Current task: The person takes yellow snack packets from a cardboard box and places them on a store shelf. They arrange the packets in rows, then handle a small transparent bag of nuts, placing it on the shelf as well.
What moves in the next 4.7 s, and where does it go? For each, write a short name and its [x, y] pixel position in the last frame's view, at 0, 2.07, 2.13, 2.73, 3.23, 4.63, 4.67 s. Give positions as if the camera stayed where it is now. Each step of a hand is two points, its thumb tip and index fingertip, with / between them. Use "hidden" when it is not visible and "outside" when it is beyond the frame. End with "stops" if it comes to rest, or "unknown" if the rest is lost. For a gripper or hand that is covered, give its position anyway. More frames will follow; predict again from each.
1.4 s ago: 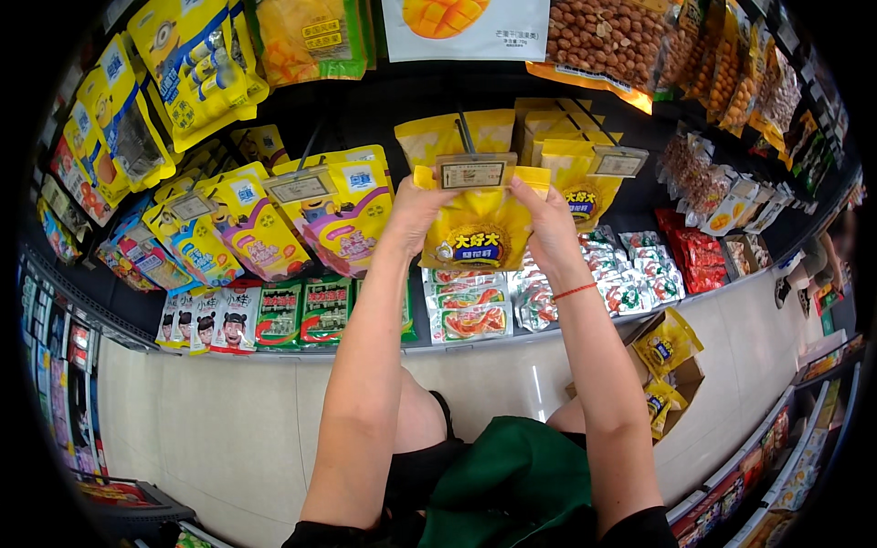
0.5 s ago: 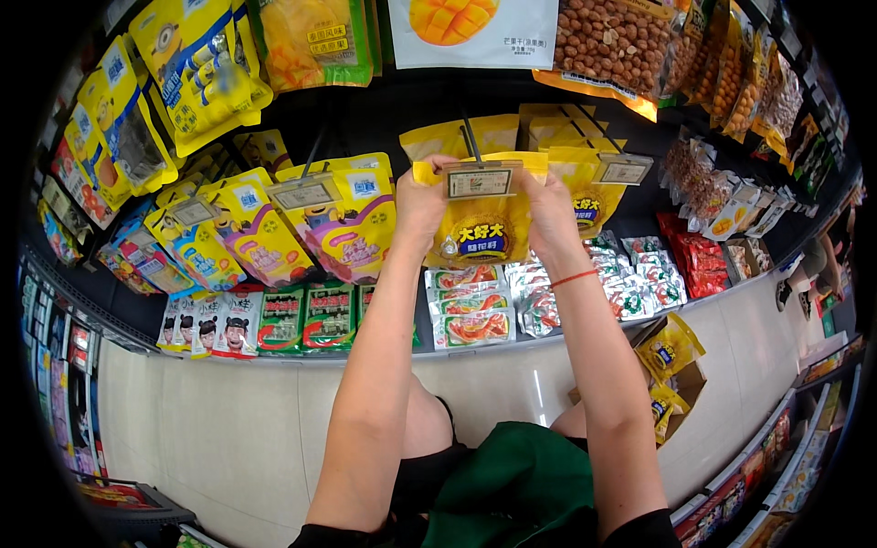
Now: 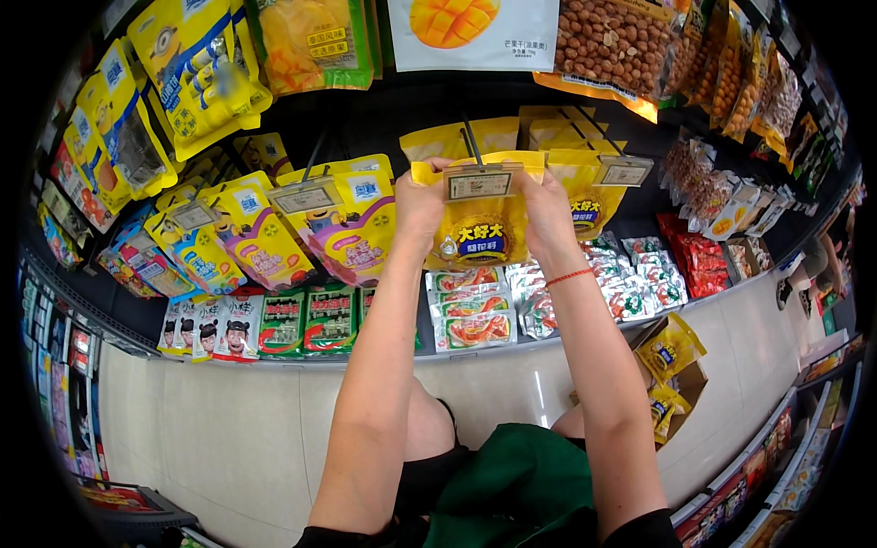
yellow sunflower seed packet: [478, 216] [470, 192] [466, 187] stops
left hand: [455, 173]/[458, 165] [459, 216]/[421, 221] [465, 220]/[422, 230] [618, 320]/[622, 314] [656, 386]/[658, 375] [639, 407]/[624, 408] [640, 407]/[625, 409]
right hand: [515, 164]/[510, 158] [484, 241]/[509, 215] [488, 244]/[511, 218] [631, 325]/[619, 315] [666, 385]/[658, 376] [660, 427]/[675, 410] [659, 428]/[675, 411]

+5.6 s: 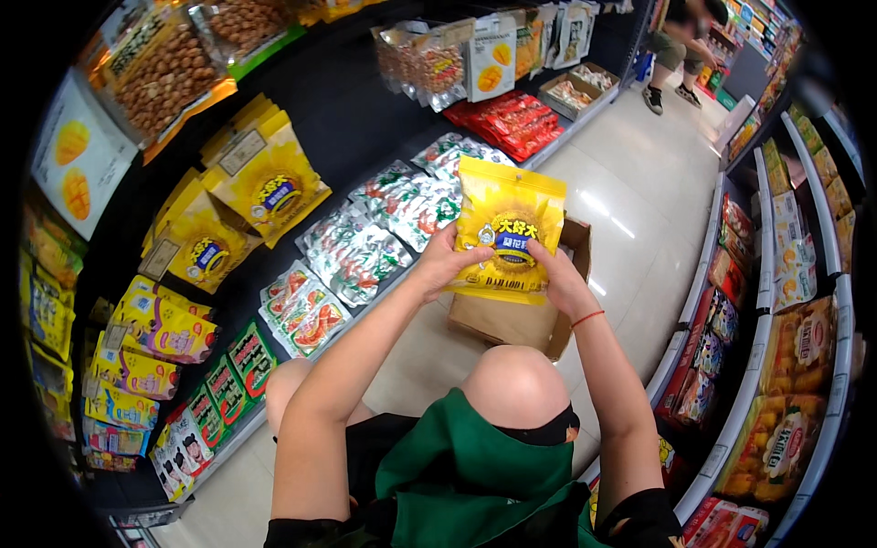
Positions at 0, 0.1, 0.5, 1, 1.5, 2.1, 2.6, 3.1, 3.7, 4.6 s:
yellow sunflower seed packet: [508, 230] [491, 224] [379, 228] [257, 277] [220, 290] [186, 281] [186, 277] [190, 268] stops
left hand: [492, 252]/[487, 226] [474, 247]/[468, 220] [363, 226]/[365, 210] [246, 260]/[259, 248] [212, 273]/[224, 265] [180, 259]/[180, 251] [182, 246]/[166, 243] [201, 251]/[180, 251] [207, 248]/[187, 255] [218, 268]/[204, 260]
right hand: [528, 244]/[517, 238] [514, 231]/[505, 223] [413, 232]/[414, 210] [285, 247]/[296, 232] [238, 235]/[241, 231] [199, 224]/[204, 211] [200, 215]/[203, 207] [203, 213]/[207, 209] [206, 217]/[218, 213] [232, 234]/[235, 230]

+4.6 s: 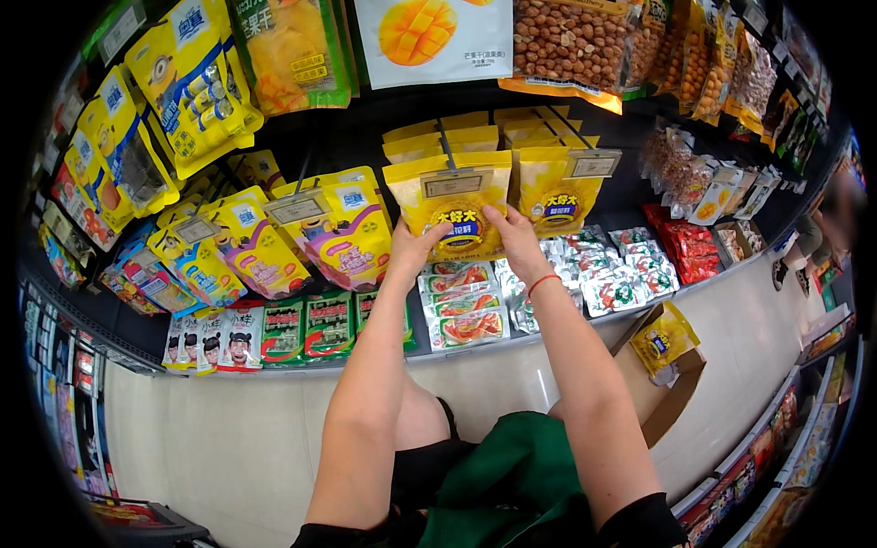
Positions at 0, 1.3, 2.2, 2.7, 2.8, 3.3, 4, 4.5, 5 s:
yellow sunflower seed packet: [663, 337] [663, 337] [663, 337] [663, 337] [663, 337] [661, 340] [664, 348] [675, 307] [640, 282]
left hand: [449, 225]/[428, 205] [434, 266]/[431, 263] [579, 301]/[581, 300] [651, 359]/[649, 350] [653, 362]/[651, 354] [649, 351]/[645, 344] [646, 346]/[635, 327] [670, 326]/[653, 303] [618, 284]/[607, 273]
right hand: [489, 207]/[481, 203] [497, 252]/[496, 249] [607, 308]/[602, 312] [662, 362]/[656, 363] [663, 367]/[658, 368] [664, 358]/[664, 360] [675, 359]/[669, 360] [696, 313]/[685, 305] [656, 322]/[644, 293]

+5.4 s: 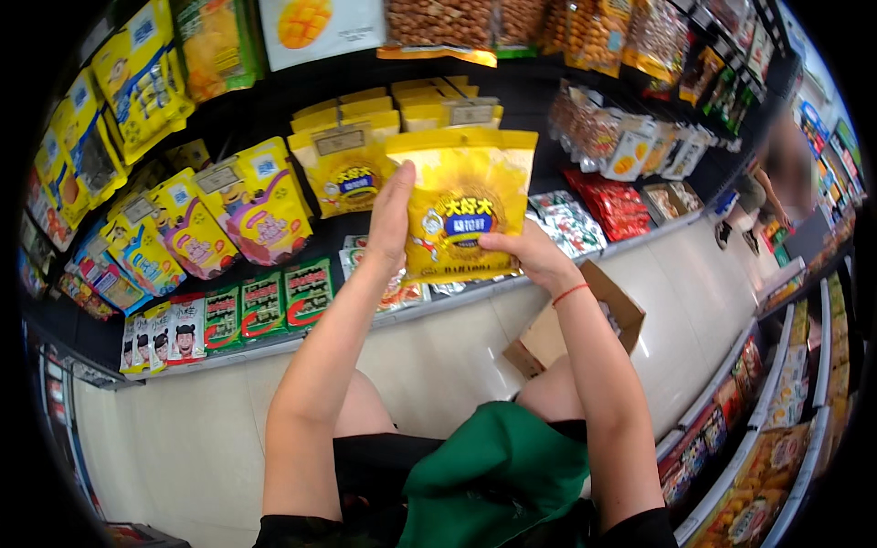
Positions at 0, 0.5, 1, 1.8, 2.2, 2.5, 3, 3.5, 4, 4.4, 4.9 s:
yellow sunflower seed packet: [463, 205] [422, 215] [406, 226] [380, 220] [378, 210] [377, 204] [370, 197] [359, 182] stops
left hand: [405, 166]/[430, 166] [368, 167]/[388, 173] [354, 179]/[372, 182] [342, 180]/[350, 179] [343, 173]/[346, 168] [352, 171]/[348, 161] [356, 160]/[346, 150] [335, 151]/[326, 139] stops
right hand: [480, 240]/[473, 218] [444, 242]/[438, 227] [440, 207]/[432, 201] [408, 175]/[405, 171] [399, 157]/[397, 155] [396, 151]/[394, 150] [387, 148]/[384, 145] [377, 135]/[374, 131] [381, 128]/[378, 123] [377, 129]/[375, 125] [373, 136]/[373, 131]

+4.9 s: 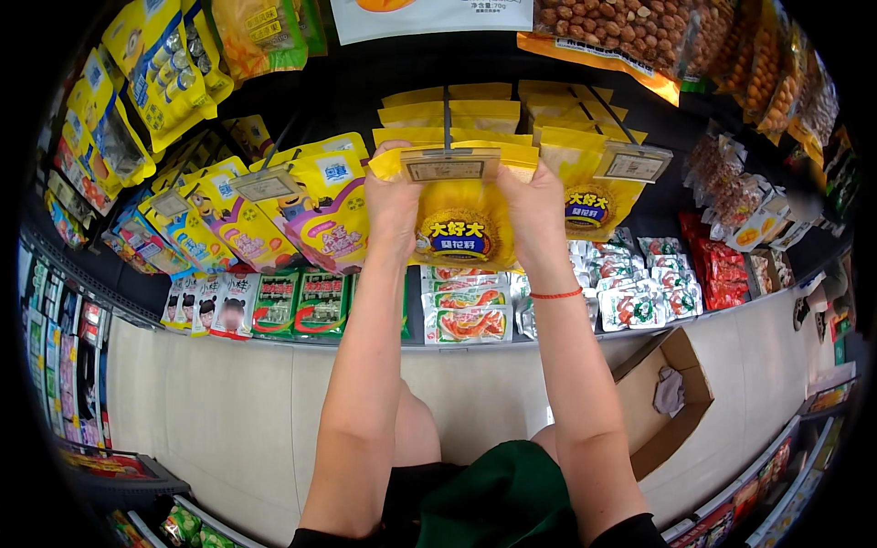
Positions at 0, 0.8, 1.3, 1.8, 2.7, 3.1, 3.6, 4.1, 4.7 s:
left hand: [435, 166]/[414, 146] [436, 162]/[412, 146] [432, 164]/[418, 147] [409, 171]/[405, 161] [419, 200]/[421, 197] [397, 186]/[414, 196] [398, 176]/[410, 176] [385, 178]/[394, 174] [384, 177]/[397, 169]
right hand: [492, 160]/[492, 150] [491, 156]/[491, 144] [492, 157]/[491, 148] [519, 157]/[510, 175] [510, 205]/[507, 202] [485, 226]/[499, 217] [483, 253]/[491, 232] [492, 257]/[501, 259] [476, 258]/[473, 244]

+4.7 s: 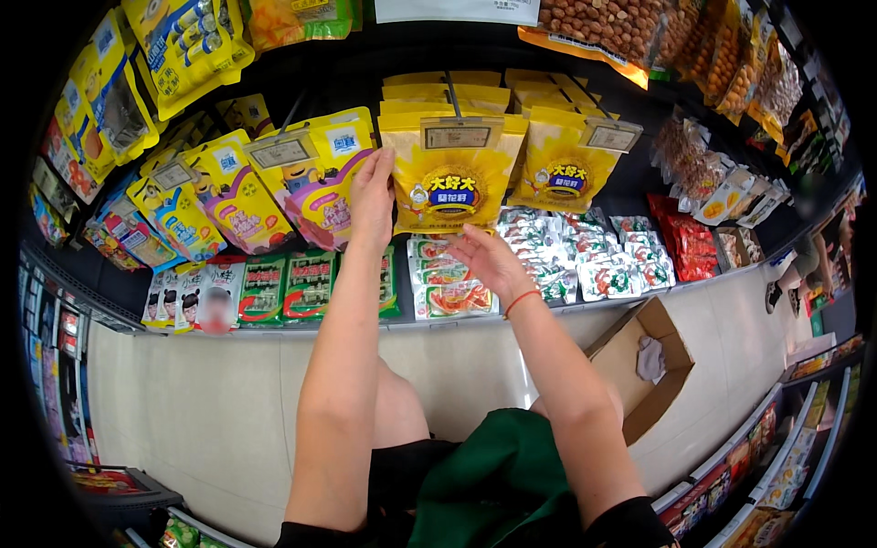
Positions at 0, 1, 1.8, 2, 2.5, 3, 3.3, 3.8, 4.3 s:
left hand: [385, 152]/[395, 146] [399, 151]/[404, 150] [472, 249]/[463, 249] [528, 258]/[528, 246] [587, 264]/[574, 240] [592, 256]/[586, 237] [607, 259]/[596, 234] [637, 283]/[636, 271] [645, 283]/[643, 266]
right hand: [468, 229]/[463, 218] [444, 242]/[438, 245] [527, 247]/[517, 252] [549, 249]/[535, 253] [584, 246]/[571, 246] [588, 237]/[576, 239] [605, 244]/[595, 243] [635, 263]/[631, 253] [643, 263]/[637, 254]

